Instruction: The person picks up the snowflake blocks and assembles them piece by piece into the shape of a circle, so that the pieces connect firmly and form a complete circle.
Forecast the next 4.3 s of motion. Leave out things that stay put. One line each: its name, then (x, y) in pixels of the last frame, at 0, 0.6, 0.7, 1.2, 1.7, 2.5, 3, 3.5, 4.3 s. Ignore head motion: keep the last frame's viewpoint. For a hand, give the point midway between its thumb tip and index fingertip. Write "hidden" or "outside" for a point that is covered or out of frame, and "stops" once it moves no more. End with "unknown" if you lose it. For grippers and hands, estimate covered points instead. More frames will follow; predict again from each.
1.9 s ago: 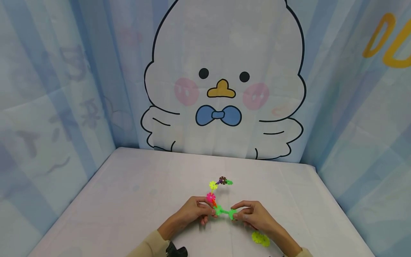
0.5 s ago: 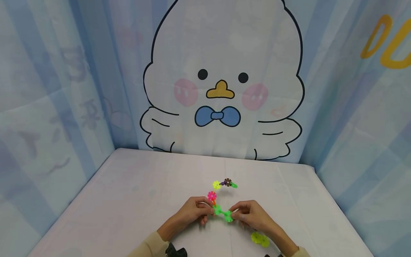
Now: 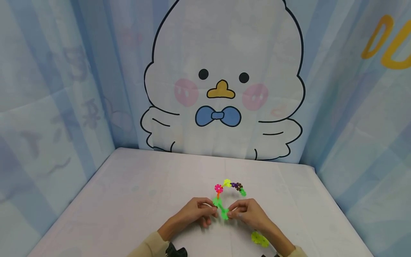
right hand: (228, 212) (223, 208) (225, 207) (251, 214) (255, 223) (255, 222) stops

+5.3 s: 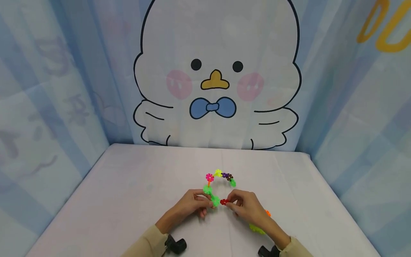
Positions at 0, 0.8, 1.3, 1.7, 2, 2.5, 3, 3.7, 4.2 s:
orange snowflake block: (268, 213) (268, 213) (268, 213) (268, 213) (268, 213) (268, 213) (264, 214) (264, 214) (257, 213)
right hand: (227, 203) (224, 204) (222, 204) (221, 204) (225, 202) (260, 208) (264, 214) (263, 212) (255, 209)

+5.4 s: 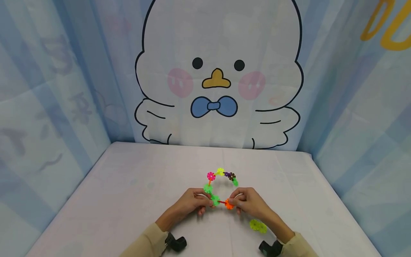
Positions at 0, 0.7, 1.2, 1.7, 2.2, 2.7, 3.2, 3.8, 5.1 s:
green snowflake block: (216, 201) (214, 200) (215, 199) (214, 193) (208, 187) stops
red snowflake block: (222, 202) (220, 200) (221, 202) (218, 197) (212, 194) stops
orange snowflake block: (229, 204) (227, 203) (228, 204) (225, 202) (217, 199) stops
yellow snowflake block: (254, 224) (254, 224) (254, 224) (254, 224) (254, 224) (254, 224) (254, 224) (253, 222) (233, 206)
right hand: (229, 199) (228, 197) (229, 200) (227, 199) (220, 198) (224, 199) (251, 214) (254, 223) (234, 205)

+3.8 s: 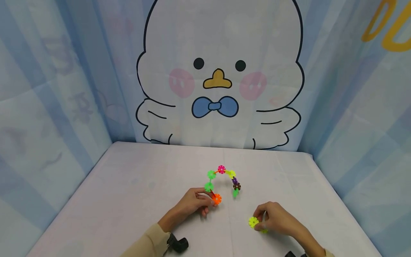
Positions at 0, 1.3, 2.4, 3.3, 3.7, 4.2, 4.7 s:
yellow snowflake block: (254, 222) (234, 206) (224, 201) stops
right hand: (255, 223) (235, 205) (226, 201) (222, 200) (224, 200) (249, 212) (260, 225)

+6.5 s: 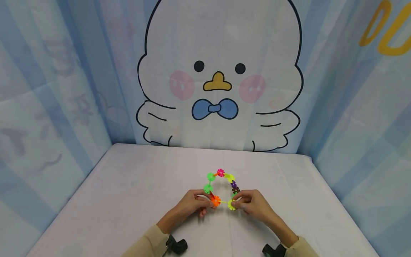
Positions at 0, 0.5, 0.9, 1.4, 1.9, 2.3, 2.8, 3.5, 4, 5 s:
green snowflake block: (208, 188) (208, 188) (207, 189) (207, 189) (206, 189) (208, 183) (206, 182) stops
red snowflake block: (212, 196) (212, 196) (211, 196) (210, 196) (210, 196) (211, 188) (209, 189) stops
orange snowflake block: (216, 201) (216, 201) (215, 201) (215, 202) (214, 201) (214, 194) (211, 195) (210, 193) stops
yellow snowflake block: (223, 202) (223, 202) (222, 202) (221, 202) (221, 202) (220, 197) (217, 198) (217, 198) stops
yellow snowflake block: (232, 205) (229, 203) (228, 203) (227, 204) (226, 204) (226, 199) (223, 202) (222, 201) stops
left hand: (215, 201) (215, 201) (214, 201) (214, 202) (213, 201) (217, 199) (223, 202) (222, 202) stops
right hand: (232, 201) (230, 200) (229, 200) (229, 200) (228, 199) (228, 195) (225, 197) (234, 193) (234, 191) (233, 195)

